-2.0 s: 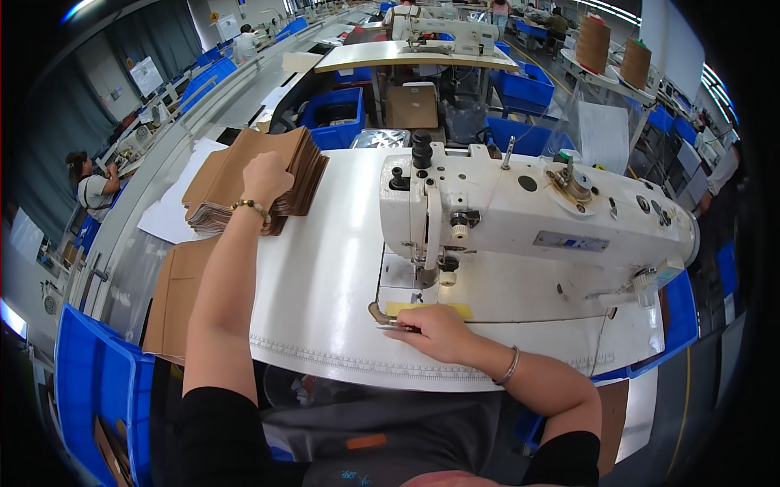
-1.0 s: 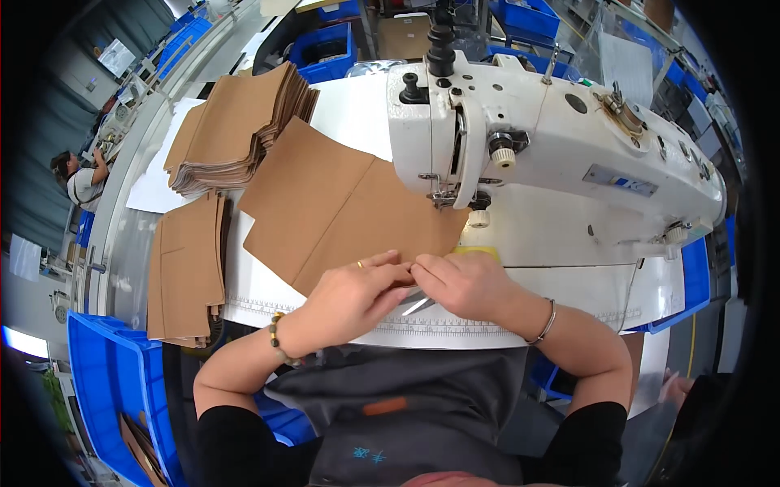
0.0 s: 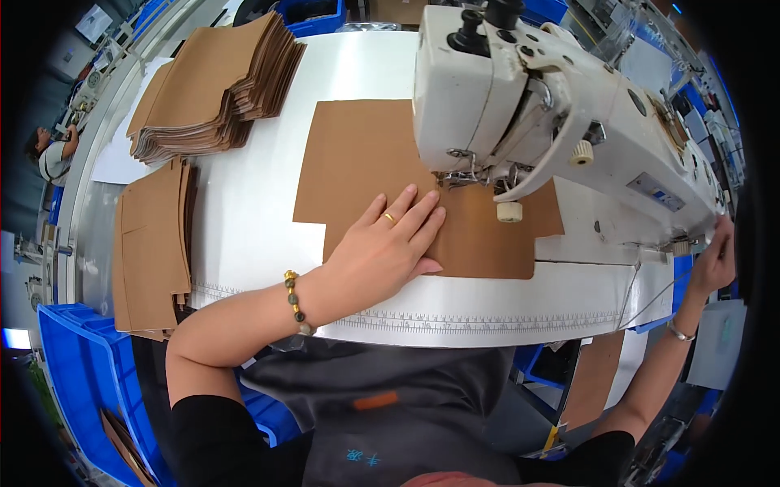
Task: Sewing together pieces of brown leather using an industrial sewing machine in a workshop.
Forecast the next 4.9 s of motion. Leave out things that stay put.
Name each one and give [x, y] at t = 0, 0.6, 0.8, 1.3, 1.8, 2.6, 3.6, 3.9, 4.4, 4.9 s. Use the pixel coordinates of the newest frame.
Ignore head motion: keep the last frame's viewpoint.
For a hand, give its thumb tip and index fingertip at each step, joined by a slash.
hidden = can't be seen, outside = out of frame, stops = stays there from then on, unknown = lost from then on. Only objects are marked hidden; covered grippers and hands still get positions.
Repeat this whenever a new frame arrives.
brown leather panel: [420, 195] [409, 193] [423, 189] hidden hidden hidden [438, 199] stops
left hand: [432, 269]/[440, 213] [443, 272]/[442, 216] [450, 271]/[449, 216] unknown

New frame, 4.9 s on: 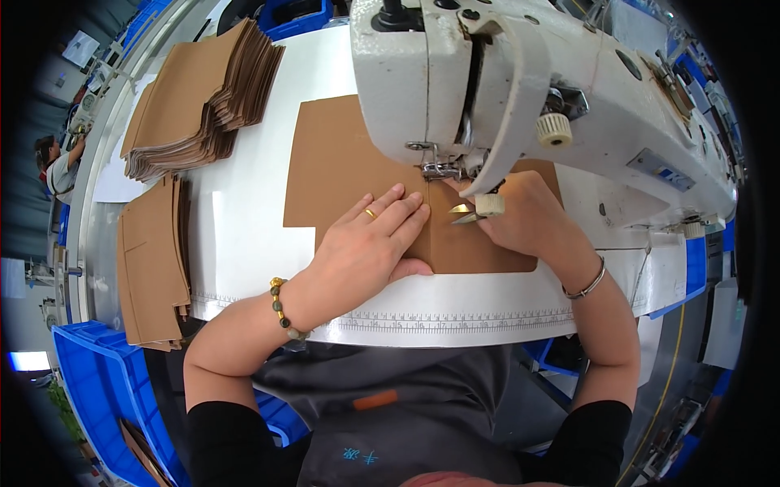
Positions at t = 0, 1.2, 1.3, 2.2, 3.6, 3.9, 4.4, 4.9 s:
brown leather panel: [424, 190] [422, 183] [423, 183] [370, 239] [334, 273] stops
red-handled thread snips: [468, 215] [466, 203] [463, 203] [469, 225] [338, 287] [332, 290] [344, 266] [370, 239]
right hand: [477, 213]/[485, 206] [475, 195]/[468, 186] [473, 195]/[469, 187] [474, 234]/[477, 215] [350, 297]/[358, 284] [353, 293]/[354, 286] [357, 271]/[362, 260] [381, 245]/[385, 239]

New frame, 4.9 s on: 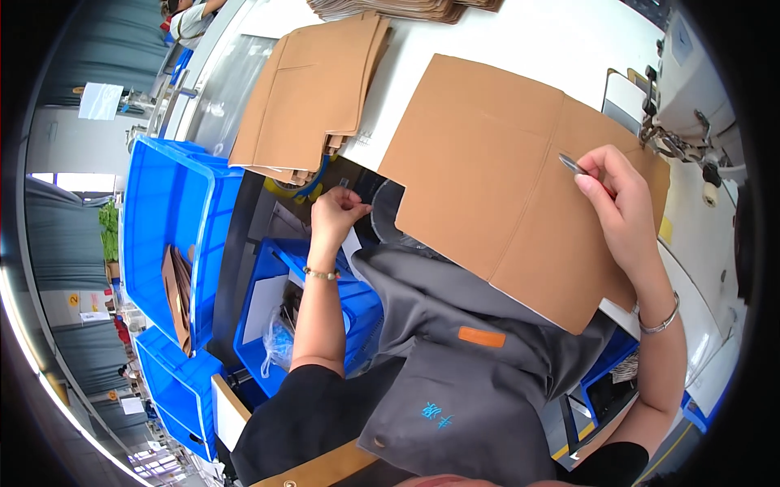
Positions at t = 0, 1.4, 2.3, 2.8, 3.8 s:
brown leather panel: [526, 189] [259, 100] [306, 96] stops
brown leather panel: outside outside outside outside [557, 131]
red-handled thread snips: [576, 168] [579, 169] [607, 223] [593, 235] [642, 220]
left hand: [367, 208]/[355, 202] [185, 125]/[187, 129] outside outside [543, 188]/[558, 150]
right hand: [585, 180]/[589, 177] [577, 177]/[584, 168] [587, 235]/[603, 231] [580, 246]/[599, 243] [657, 221]/[657, 223]

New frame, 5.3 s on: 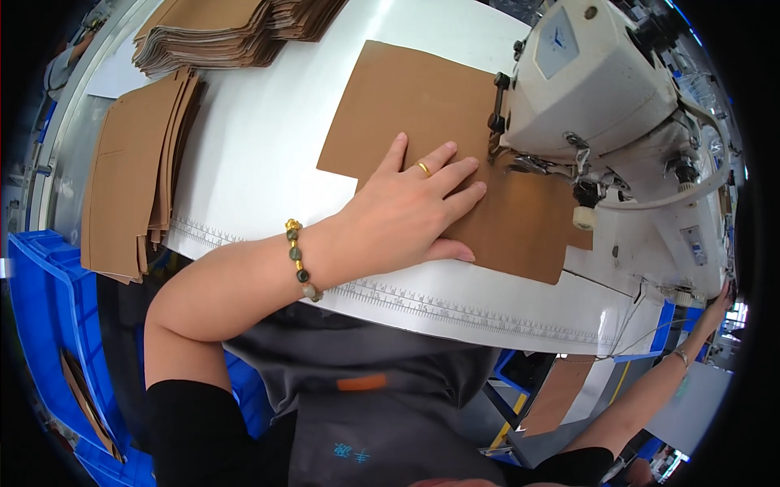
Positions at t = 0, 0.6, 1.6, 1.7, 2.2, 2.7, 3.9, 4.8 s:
brown leather panel: [463, 164] [456, 162] [460, 162] [462, 163] [465, 164] [480, 167] [483, 174] [484, 174]
right hand: [723, 288]/[724, 282] [722, 296]/[707, 295] [709, 301]/[704, 291] [709, 300]/[703, 291] [704, 299]/[700, 285] [605, 264]/[614, 246] [507, 212]/[511, 188] [516, 214]/[520, 193]

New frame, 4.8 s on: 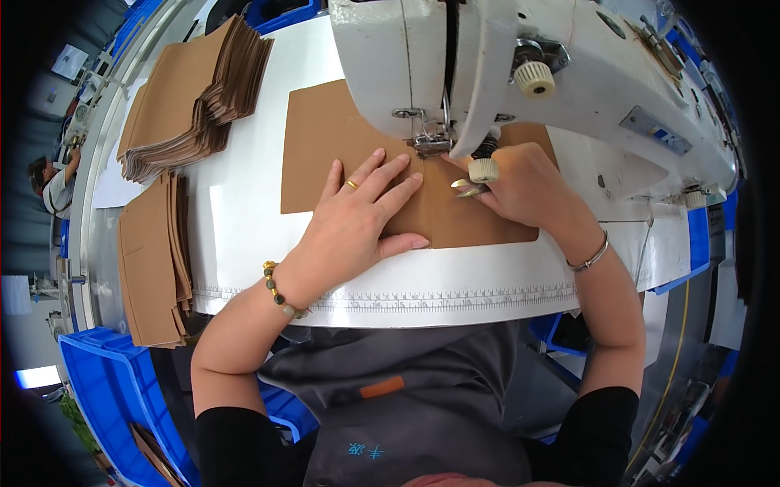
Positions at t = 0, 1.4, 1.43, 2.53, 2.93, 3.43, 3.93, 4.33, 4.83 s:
brown leather panel: [420, 167] [351, 241] [344, 248] [334, 258] stops
red-handled thread snips: [470, 189] [478, 213] [470, 217] [340, 269] [338, 271] [338, 270] [350, 222] [360, 216] [356, 215]
left hand: [419, 243]/[415, 176] [342, 343]/[335, 275] [338, 347]/[330, 282] [310, 265]/[301, 252] [323, 277]/[319, 267] [324, 269]/[315, 267] [263, 320]/[259, 321] [247, 323]/[251, 327] [240, 318]/[258, 329]
right hand: [477, 188]/[470, 167] [469, 213]/[474, 196] [463, 223]/[470, 204] [349, 282]/[358, 265] [351, 281]/[361, 268] [349, 280]/[359, 268] [357, 230]/[367, 224] [362, 224]/[371, 219] [360, 223]/[369, 219]

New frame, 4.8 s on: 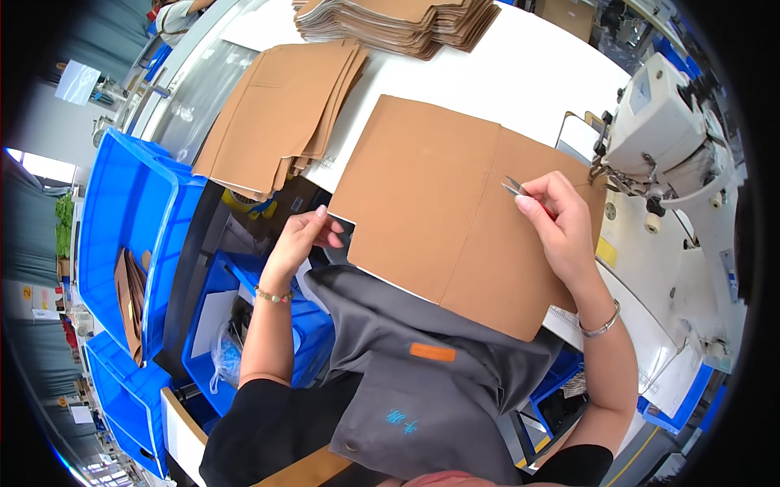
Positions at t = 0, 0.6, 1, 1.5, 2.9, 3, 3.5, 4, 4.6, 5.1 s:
brown leather panel: [469, 213] [401, 96] [245, 111] [273, 102] [289, 98] stops
brown leather panel: [396, 6] [396, 6] [396, 6] [396, 6] outside outside outside [480, 104] [537, 184] [574, 188]
red-handled thread snips: [522, 191] [540, 197] [524, 191] [571, 282] hidden hidden hidden [550, 262] [634, 313] [679, 347]
left hand: [327, 211]/[334, 232] [259, 93]/[258, 72] [170, 104]/[160, 104] [310, 115]/[288, 90] outside/[414, 1] outside outside [490, 235]/[506, 171] [472, 234]/[509, 191] [527, 254]/[556, 206]
right hand: [522, 199]/[529, 201] [531, 200]/[540, 197] [517, 197]/[526, 191] [564, 289]/[576, 269] [581, 214]/[581, 203] [581, 214]/[581, 204] [580, 211]/[579, 204] [560, 248]/[564, 246] [607, 255]/[604, 246] [694, 323]/[701, 317]

